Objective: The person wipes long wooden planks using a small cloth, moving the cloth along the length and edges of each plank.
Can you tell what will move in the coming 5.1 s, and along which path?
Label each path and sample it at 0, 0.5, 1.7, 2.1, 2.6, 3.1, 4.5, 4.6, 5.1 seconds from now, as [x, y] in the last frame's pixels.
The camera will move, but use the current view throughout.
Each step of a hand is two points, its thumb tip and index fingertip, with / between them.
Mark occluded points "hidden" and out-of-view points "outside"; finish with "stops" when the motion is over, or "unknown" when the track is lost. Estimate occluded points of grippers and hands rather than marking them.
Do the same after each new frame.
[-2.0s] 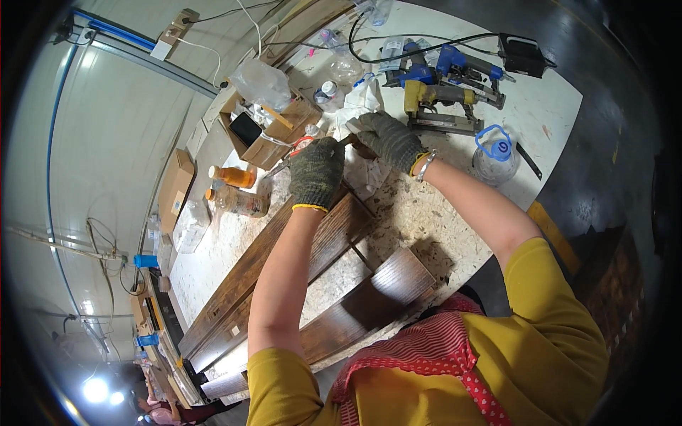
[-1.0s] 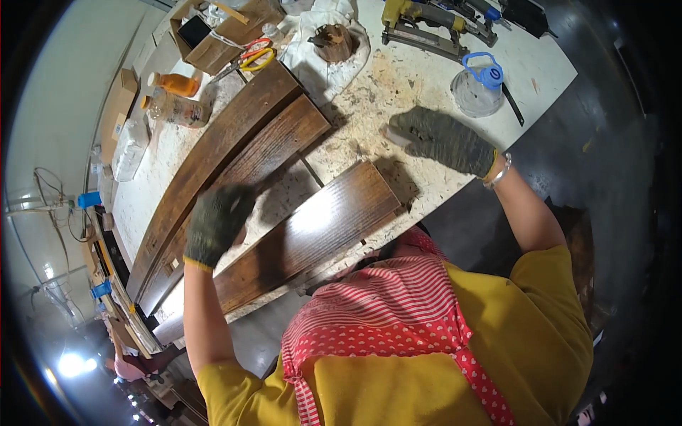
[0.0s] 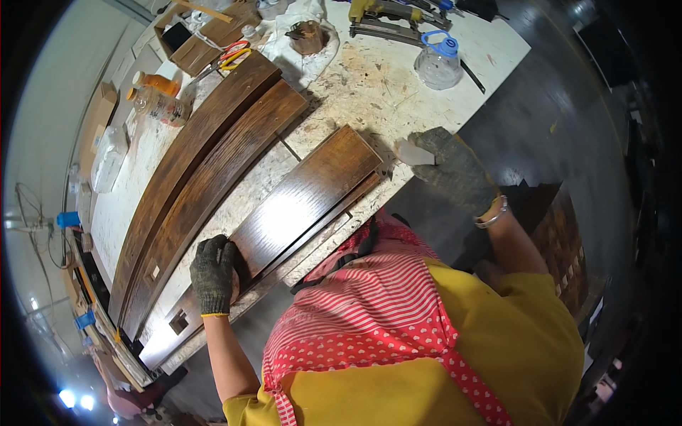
small stained white cloth: [234, 285] [200, 298] [174, 322] [163, 340] [162, 337] [164, 338] [154, 345] stops
small flat sanding block: [413, 153] [351, 219] [262, 282] [243, 296] [230, 307] [237, 299] [226, 311] [228, 308] [234, 306]
long dark wooden plank with slot: [180, 319] [179, 325] [184, 304] [200, 286] [201, 282] [202, 284] [219, 256] [219, 255] [218, 260]
left hand: [228, 246]/[223, 241] [185, 266]/[180, 255] [152, 310]/[152, 305] [146, 326]/[145, 325] [146, 327]/[144, 324] [148, 328]/[146, 323] [142, 338]/[138, 333] stops
right hand: [416, 174]/[411, 145] [349, 237]/[354, 201] [265, 293]/[257, 270] [247, 301]/[242, 292] [232, 311]/[229, 299] [240, 303]/[237, 293] [225, 320]/[228, 305] [228, 319]/[231, 302] [237, 311]/[233, 302]

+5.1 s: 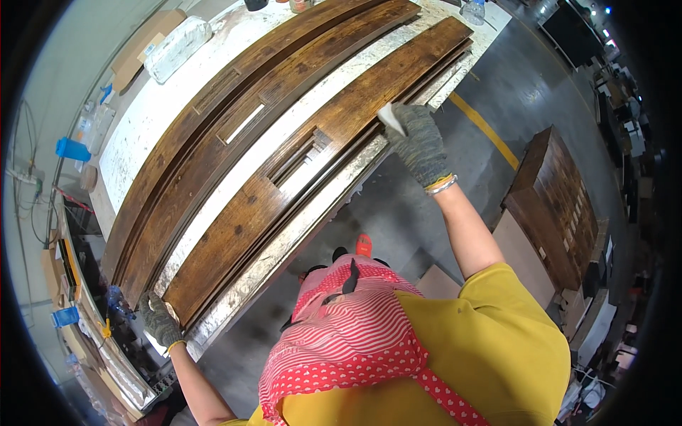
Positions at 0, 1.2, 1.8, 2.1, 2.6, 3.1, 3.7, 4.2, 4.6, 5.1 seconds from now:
small stained white cloth: [170, 313] [170, 339] [169, 338] [169, 336] [172, 344] [154, 346] stops
small flat sanding block: [391, 119] [259, 248] [256, 250] [239, 272] [211, 307] [195, 319] [181, 334] [171, 357] [164, 351] [170, 344]
long dark wooden plank with slot: [299, 159] [296, 158] [297, 158] [301, 157] [296, 154] [288, 166] [285, 169] [287, 168] [292, 166] [294, 165]
left hand: [153, 297]/[147, 293] [151, 319]/[149, 317] [154, 318]/[151, 317] [154, 316]/[151, 314] [158, 321]/[155, 314] [148, 329]/[145, 319] [149, 330]/[147, 319] stops
right hand: [389, 132]/[395, 108] [270, 261]/[267, 237] [264, 265]/[256, 243] [253, 277]/[247, 254] [221, 315]/[218, 293] [207, 325]/[201, 310] [192, 343]/[184, 329] [181, 363]/[170, 354] [179, 360]/[163, 351] [185, 353]/[171, 344]

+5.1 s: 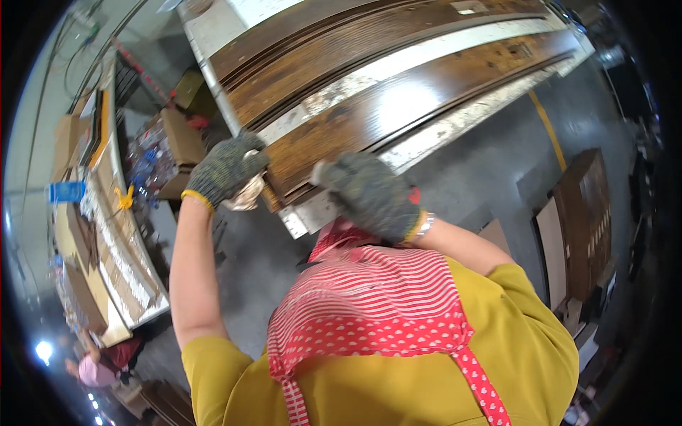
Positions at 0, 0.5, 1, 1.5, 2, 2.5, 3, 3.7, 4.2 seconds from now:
small stained white cloth: [246, 194] [239, 195] [252, 226] hidden hidden hidden [344, 188] [313, 181] [330, 177]
small flat sanding block: [320, 174] [377, 137] [513, 61] [272, 168] [248, 126] [293, 124] [403, 69] [437, 49] [439, 44]
left hand: [264, 158]/[260, 149] [257, 164]/[251, 156] [249, 182]/[242, 171] [359, 185]/[332, 171] [353, 178]/[336, 170] [353, 179]/[340, 172] [342, 182]/[329, 170] [332, 135]/[314, 136] [331, 137]/[315, 139]
right hand: [340, 194]/[330, 170] [390, 159]/[391, 130] [514, 71]/[515, 59] [286, 151]/[271, 160] [257, 121]/[249, 122] [299, 129]/[293, 122] [404, 76]/[398, 69] [443, 60]/[443, 56] [446, 47]/[437, 40]

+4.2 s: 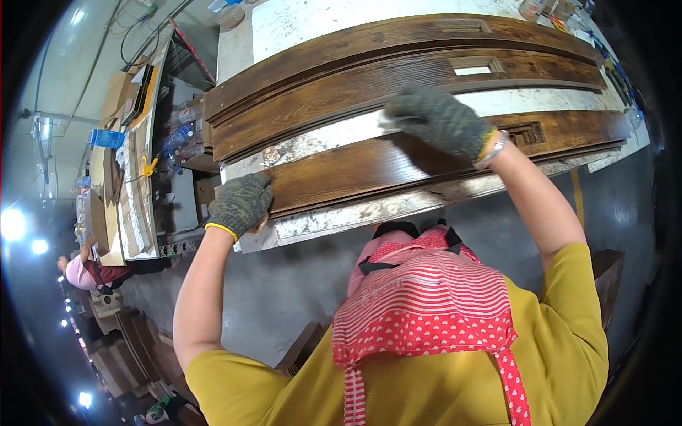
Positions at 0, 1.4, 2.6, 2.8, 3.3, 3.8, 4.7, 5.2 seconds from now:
small stained white cloth: [259, 222] [335, 216] [347, 200] [424, 179] [421, 179] [419, 182] [519, 123] [524, 120]
small flat sanding block: [388, 120] [459, 120] [556, 107] [521, 116] [544, 110] [544, 112] [584, 107] [596, 105]
long dark wooden plank with slot: [522, 134] [513, 139] [525, 136] [532, 135] [527, 133] [524, 135] [541, 129] [576, 128]
left hand: [267, 191]/[261, 186] [347, 172]/[331, 173] [372, 159]/[355, 158] [442, 144]/[425, 142] [437, 144]/[420, 148] [438, 144]/[419, 145] [559, 157]/[549, 146] [561, 153]/[550, 146]
right hand: [393, 127]/[391, 115] [463, 123]/[465, 121] [555, 113]/[556, 110] [531, 119]/[530, 115] [551, 115]/[551, 113] [554, 119]/[555, 116] [581, 109]/[583, 109] [596, 109]/[596, 110]

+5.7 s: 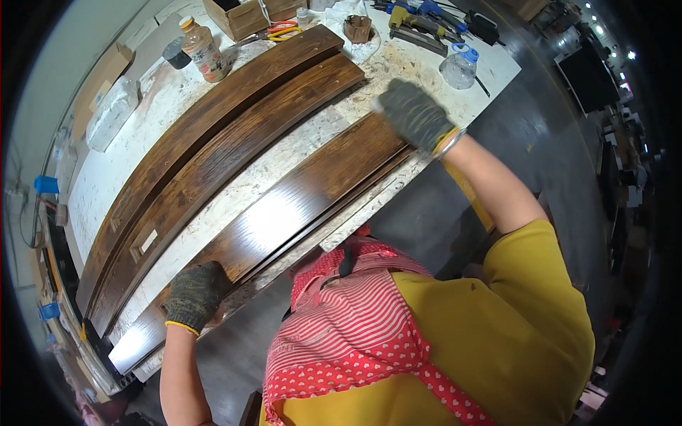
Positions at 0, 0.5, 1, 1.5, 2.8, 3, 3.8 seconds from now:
small stained white cloth: [216, 315] [215, 311] [234, 279] [432, 134] [254, 270] [291, 211] [221, 295]
small flat sanding block: [378, 105] [415, 72] [421, 83] [381, 71] [361, 95] [348, 97] [317, 124]
long dark wooden plank with slot: [174, 306] [184, 293] [195, 293] [195, 293] [183, 296] [177, 298] [174, 309]
left hand: [224, 287]/[219, 283] [224, 284]/[223, 279] [233, 241]/[231, 238] [425, 153]/[430, 128] [269, 272]/[244, 262] [302, 232]/[279, 198] [222, 296]/[209, 289]
right hand: [379, 109]/[385, 105] [413, 90]/[415, 89] [425, 90]/[423, 86] [389, 67]/[374, 65] [381, 105]/[365, 86] [362, 91]/[348, 87] [328, 125]/[321, 115]

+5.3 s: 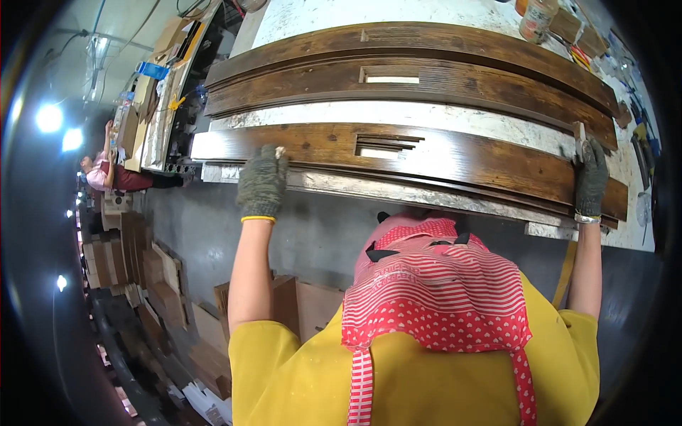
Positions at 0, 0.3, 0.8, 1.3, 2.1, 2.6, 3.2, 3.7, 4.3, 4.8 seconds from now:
small stained white cloth: [280, 155] [334, 156] [291, 149] [231, 147] [263, 146] [208, 149] [180, 137] [207, 121] [277, 115] [408, 99]
small flat sanding block: [580, 138] [547, 128] [548, 127] [530, 114] [561, 126] [564, 127] [567, 129] [567, 136] [535, 123] [508, 110]
long dark wooden plank with slot: [387, 146] [384, 143] [380, 143] [344, 139] [394, 144] [400, 147] [408, 148] [403, 149] [340, 123] [382, 135]
left hand: [293, 154]/[283, 151] [337, 155]/[326, 147] [301, 148]/[293, 148] [236, 151]/[236, 147] [256, 153]/[256, 147] [203, 150]/[201, 148] [181, 140]/[179, 138] [206, 122]/[205, 118] [276, 116]/[279, 107] [413, 106]/[409, 98]
right hand: [584, 146]/[583, 133] [553, 138]/[553, 127] [554, 137]/[554, 124] [531, 130]/[537, 118] [560, 149]/[565, 128] [565, 149]/[568, 127] [567, 153]/[571, 133] [570, 163]/[570, 136] [535, 139]/[541, 127] [516, 118]/[519, 110]

